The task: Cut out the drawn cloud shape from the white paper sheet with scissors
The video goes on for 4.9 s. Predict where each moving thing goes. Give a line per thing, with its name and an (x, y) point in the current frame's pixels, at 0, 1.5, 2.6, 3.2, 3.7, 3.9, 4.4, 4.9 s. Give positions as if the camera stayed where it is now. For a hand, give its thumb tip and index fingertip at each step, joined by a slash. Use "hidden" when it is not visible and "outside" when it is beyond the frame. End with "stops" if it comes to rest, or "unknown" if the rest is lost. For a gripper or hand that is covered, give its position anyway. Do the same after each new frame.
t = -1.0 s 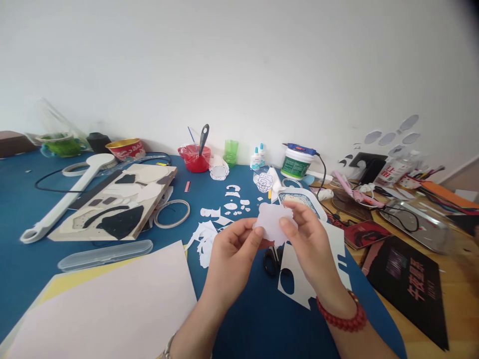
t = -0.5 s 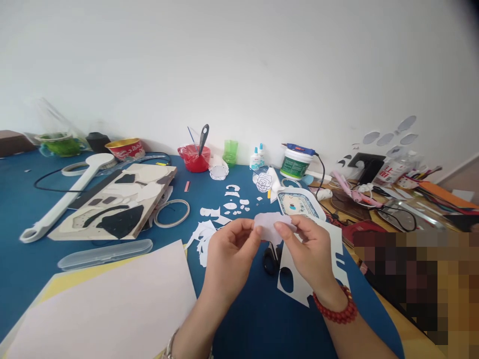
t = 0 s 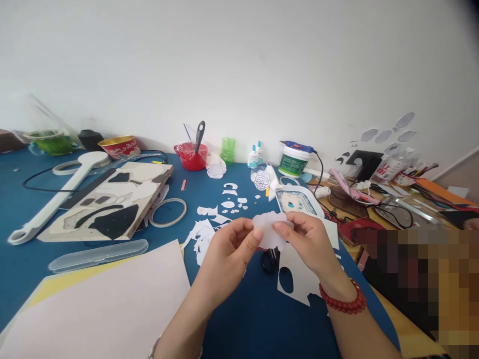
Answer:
cloud-shaped white paper cutout: (270, 228) (256, 221) stops
right hand: (274, 223)/(274, 233) (270, 228)/(263, 230) (272, 230)/(264, 232) stops

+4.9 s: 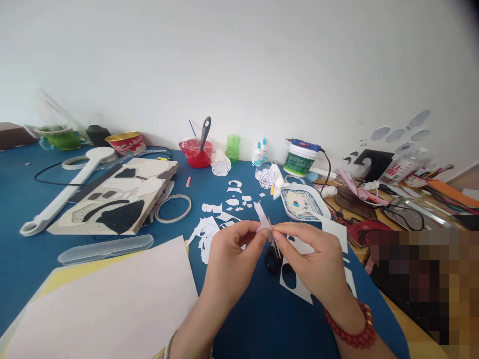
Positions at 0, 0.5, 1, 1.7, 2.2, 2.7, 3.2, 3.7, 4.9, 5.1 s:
cloud-shaped white paper cutout: (263, 219) (263, 219) (264, 220) (267, 217) (267, 224) (239, 201) (226, 196) (250, 207) (327, 240) (340, 261)
left hand: (268, 229)/(271, 238) (268, 230)/(272, 238) (269, 230)/(271, 243) (270, 224)/(271, 235) (258, 221)/(262, 227) (233, 203)/(235, 207) (220, 201)/(224, 205) (243, 207)/(245, 205) (272, 233)/(280, 218) (283, 244)/(280, 238)
right hand: (281, 233)/(272, 231) (280, 231)/(272, 231) (282, 232)/(274, 237) (281, 231)/(274, 234) (289, 225)/(286, 228) (307, 210)/(306, 214) (247, 224)/(249, 230) (249, 223)/(255, 227) (338, 248)/(336, 262) (358, 274)/(351, 284)

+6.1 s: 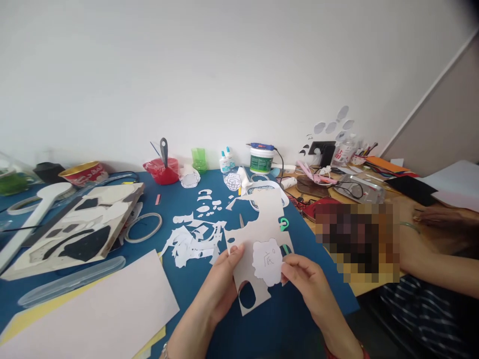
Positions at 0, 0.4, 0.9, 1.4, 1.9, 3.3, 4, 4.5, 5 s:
cloud-shaped white paper cutout: (267, 261) (253, 255) (252, 256) (252, 256) (252, 257) (252, 257) (251, 257) (241, 262) (250, 243)
white card sheet with cut-out holes: (260, 244) (251, 239) (250, 239) (250, 239) (250, 238) (249, 239) (249, 240) (246, 237) (249, 236)
left hand: (247, 240)/(254, 241) (238, 238)/(246, 240) (239, 238)/(245, 240) (239, 239)/(244, 240) (240, 238)/(247, 239) (247, 245)/(251, 238) (245, 245)/(249, 239) (241, 241)/(250, 243) (237, 239)/(243, 245)
right hand: (281, 263)/(282, 275) (266, 257)/(268, 270) (266, 257)/(268, 270) (265, 257)/(269, 271) (264, 257)/(270, 271) (263, 257)/(269, 272) (265, 262)/(270, 267) (238, 290)/(239, 247) (226, 309)/(233, 249)

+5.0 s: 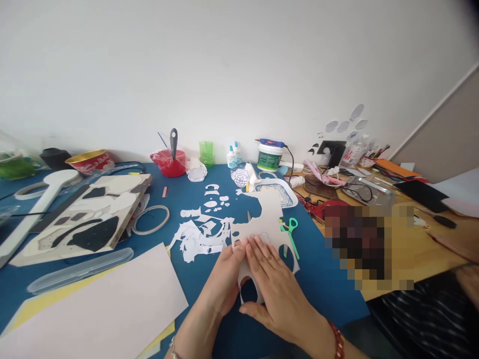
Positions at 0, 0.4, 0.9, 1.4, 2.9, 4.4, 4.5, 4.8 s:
cloud-shaped white paper cutout: (262, 240) (260, 240) (263, 268) (256, 264) (259, 261) (263, 257) (265, 258) (341, 211)
white card sheet with cut-out holes: (266, 234) (265, 232) (274, 258) (266, 251) (267, 247) (275, 248) (278, 250) (349, 211)
left hand: (250, 236)/(254, 242) (245, 230)/(253, 240) (257, 238)/(265, 244) (259, 241)/(253, 246) (264, 251)/(254, 240) (271, 258)/(258, 242) (277, 266)/(263, 245) (269, 260)/(263, 233)
right hand: (238, 305)/(245, 245) (238, 316)/(238, 252) (279, 244)/(280, 228) (265, 254)/(266, 247) (261, 274)/(263, 270) (274, 250)/(277, 243) (276, 252)/(277, 247) (324, 222)/(325, 222)

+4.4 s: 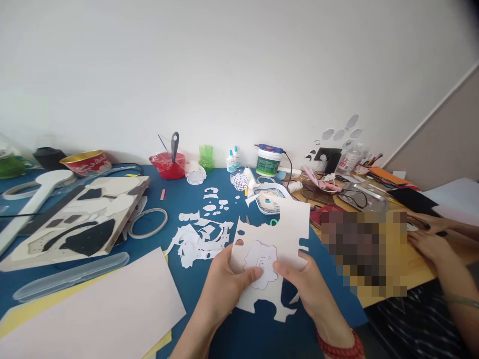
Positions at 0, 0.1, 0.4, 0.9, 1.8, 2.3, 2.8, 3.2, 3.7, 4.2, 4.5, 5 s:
cloud-shaped white paper cutout: (262, 263) (264, 265) (338, 218) (318, 219) (307, 207) (243, 189) (240, 199) (235, 206) (234, 200) (230, 203) (234, 210) (250, 194)
white card sheet with cut-out holes: (274, 254) (277, 256) (345, 218) (325, 219) (315, 205) (250, 187) (254, 189) (249, 196) (249, 189) (245, 191) (245, 201) (264, 192)
black-handled scissors: (248, 220) (248, 220) (248, 220) (249, 235) (243, 256) (188, 192) (195, 193) (203, 200) (201, 199) (199, 201) (203, 203) (199, 205)
left hand: (271, 264)/(257, 248) (277, 273)/(262, 251) (268, 267)/(261, 239) (263, 246)/(257, 241) (259, 248)/(256, 238) (203, 188)/(200, 184) (209, 196)/(208, 193) (226, 211)/(214, 205) (226, 207)/(215, 203) (225, 211)/(214, 202) (230, 216)/(215, 207) (222, 206)/(212, 204)
right hand: (273, 257)/(275, 250) (275, 259)/(275, 253) (322, 229)/(323, 229) (315, 227)/(317, 222) (302, 212)/(304, 208) (245, 190)/(251, 191) (248, 194)/(252, 198) (244, 200)/(247, 200) (236, 210)/(242, 213) (234, 208)/(239, 200) (241, 204)/(246, 201) (255, 193)/(263, 189)

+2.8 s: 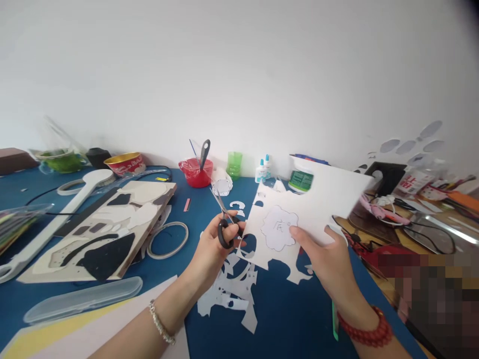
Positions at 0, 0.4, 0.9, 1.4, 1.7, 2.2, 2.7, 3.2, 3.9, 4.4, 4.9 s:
cloud-shaped white paper cutout: (279, 228) (273, 239) (272, 231) (267, 234) (272, 245) (292, 223) (271, 234) (267, 232) (276, 237) (324, 215) (303, 228)
white card sheet with cut-out holes: (300, 218) (294, 229) (294, 219) (289, 222) (288, 236) (313, 223) (296, 235) (298, 236) (304, 239) (365, 230) (346, 238)
black-handled scissors: (226, 221) (241, 235) (240, 235) (237, 235) (243, 240) (234, 239) (230, 237) (227, 235) (235, 244) (258, 259) (261, 269)
left hand: (241, 221)/(237, 213) (262, 247)/(244, 232) (264, 244)/(247, 230) (261, 248)/(246, 228) (268, 258)/(246, 235) (258, 239)/(242, 229) (253, 236)/(239, 230) (252, 241)/(234, 227) (256, 245)/(241, 232) (259, 281)/(262, 255) (256, 285)/(264, 244)
right hand: (292, 225)/(295, 228) (288, 236)/(288, 231) (274, 245)/(280, 248) (275, 248)/(278, 230) (284, 241)/(286, 231) (304, 227)/(309, 217) (285, 239)/(289, 223) (275, 249)/(269, 257) (273, 250)/(275, 249) (317, 228)/(315, 234) (296, 242)/(295, 261)

